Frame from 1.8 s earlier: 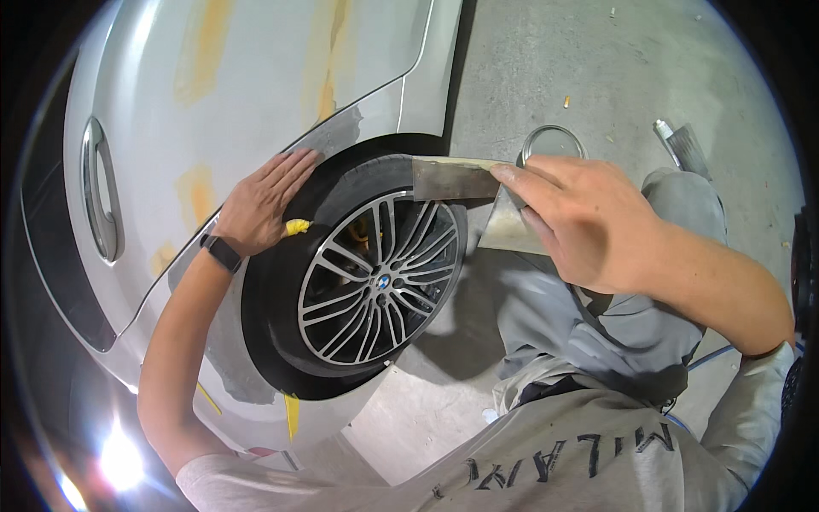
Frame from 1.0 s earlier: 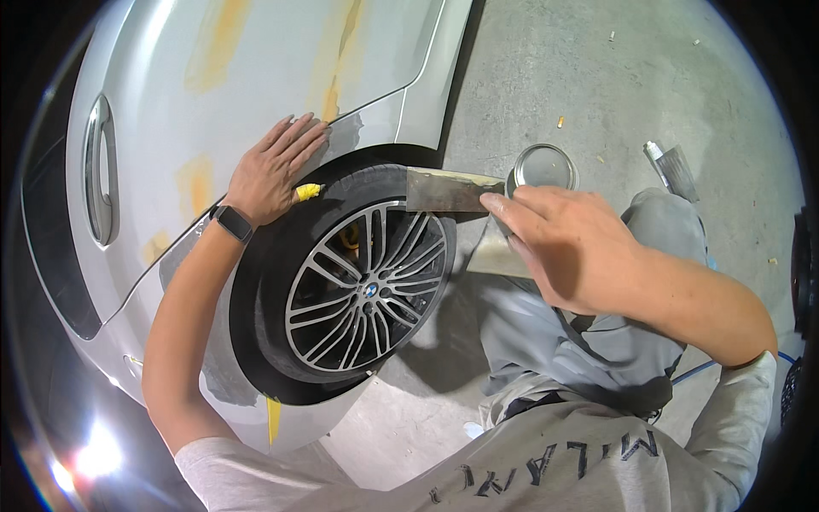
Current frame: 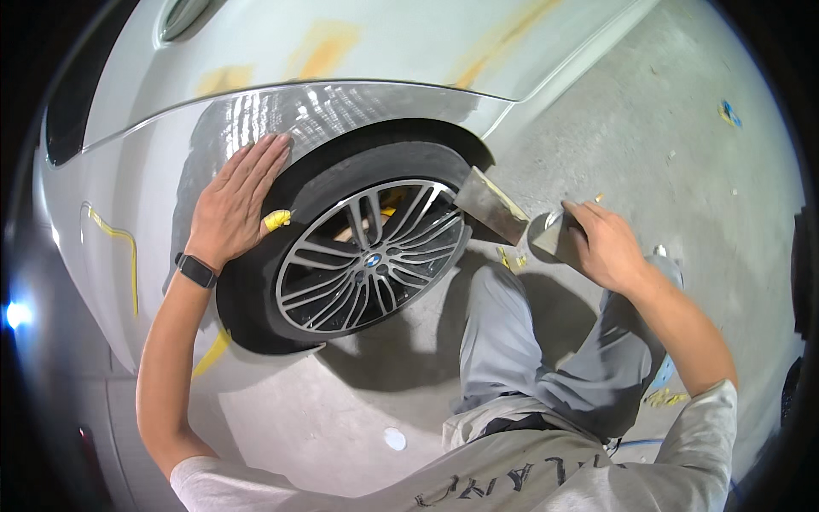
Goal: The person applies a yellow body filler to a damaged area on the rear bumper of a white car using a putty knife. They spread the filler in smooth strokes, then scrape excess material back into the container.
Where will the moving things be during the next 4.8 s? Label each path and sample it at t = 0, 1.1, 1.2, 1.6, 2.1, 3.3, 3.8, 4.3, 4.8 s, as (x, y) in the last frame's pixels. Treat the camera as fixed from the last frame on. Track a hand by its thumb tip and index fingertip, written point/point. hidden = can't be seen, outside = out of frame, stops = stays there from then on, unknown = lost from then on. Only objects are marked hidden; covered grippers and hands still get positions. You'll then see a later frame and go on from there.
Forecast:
metal putty knife: (554, 237) (577, 234) (570, 233) (568, 242) (568, 242) hidden hidden hidden hidden
left hand: (276, 210)/(284, 145) (178, 297)/(147, 286) (191, 269)/(158, 246) (312, 198)/(307, 127) (288, 423)/(266, 397) outside (229, 437)/(234, 436) (214, 340)/(219, 343) (196, 266)/(199, 268)
right hand: (579, 235)/(569, 207) (581, 223)/(583, 220) (573, 225)/(577, 220) (576, 179)/(573, 171) (726, 314)/(726, 318) (242, 373)/(251, 373) (216, 342)/(220, 339) (207, 269)/(213, 268) (225, 228)/(225, 228)

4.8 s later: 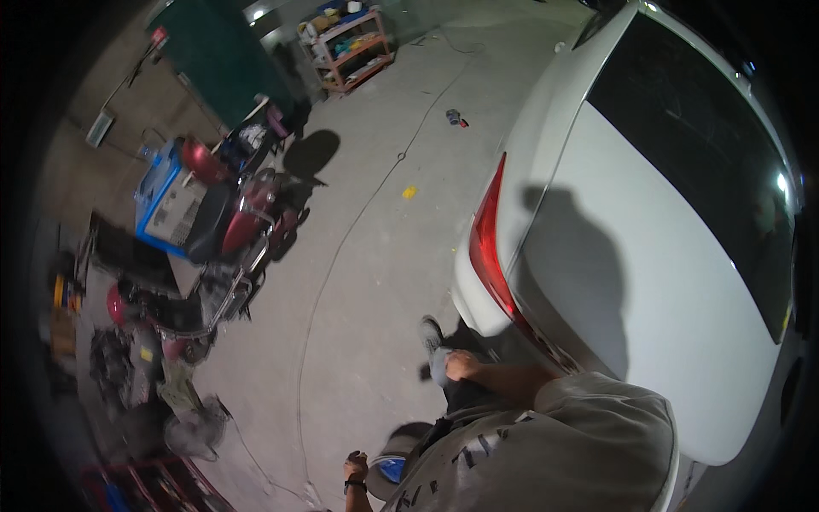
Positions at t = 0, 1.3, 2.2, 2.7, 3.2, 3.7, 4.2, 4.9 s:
T-shaped metal body hammer: hidden (417, 47) (417, 47) (417, 47) (420, 45) (419, 9) (404, 38) hidden
left hand: (362, 455)/(358, 453) (363, 109)/(363, 113) (408, 37)/(408, 38) (411, 58)/(406, 58) (410, 55)/(408, 56) (421, 19)/(414, 20) (404, 15)/(403, 19) (405, 49)/(408, 55)
right hand: (457, 374)/(455, 374) (444, 114)/(446, 118) (434, 33)/(439, 37) (434, 32)/(443, 36) (421, 32)/(429, 35) (415, 24)/(423, 23) (391, 50)/(387, 54) (365, 88)/(361, 88)

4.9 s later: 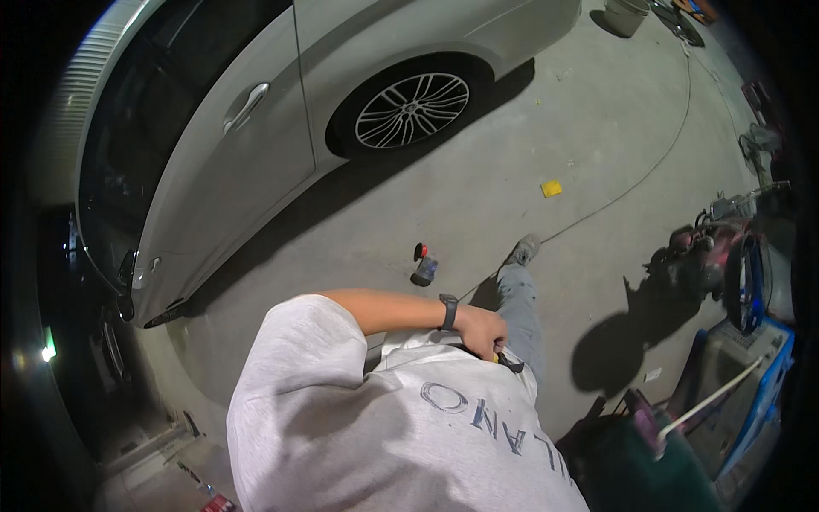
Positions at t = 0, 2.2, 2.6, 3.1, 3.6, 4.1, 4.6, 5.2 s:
left hand: (485, 367)/(485, 353) outside outside outside outside outside outside/(270, 0) outside
right hand: (518, 398)/(517, 406) outside outside outside outside outside outside outside

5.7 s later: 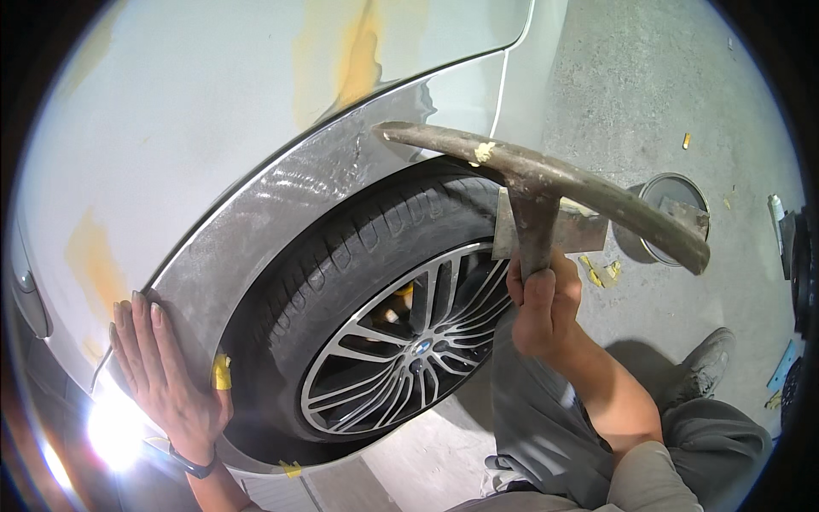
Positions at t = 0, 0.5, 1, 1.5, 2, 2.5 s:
T-shaped metal body hammer: (535, 211) (546, 211) (566, 219) (590, 218) (581, 217) (551, 203)
right hand: (532, 274)/(515, 278) (548, 278)/(511, 272) (563, 288)/(517, 260) (552, 282)/(516, 262) (546, 272)/(509, 252) (550, 271)/(512, 252)

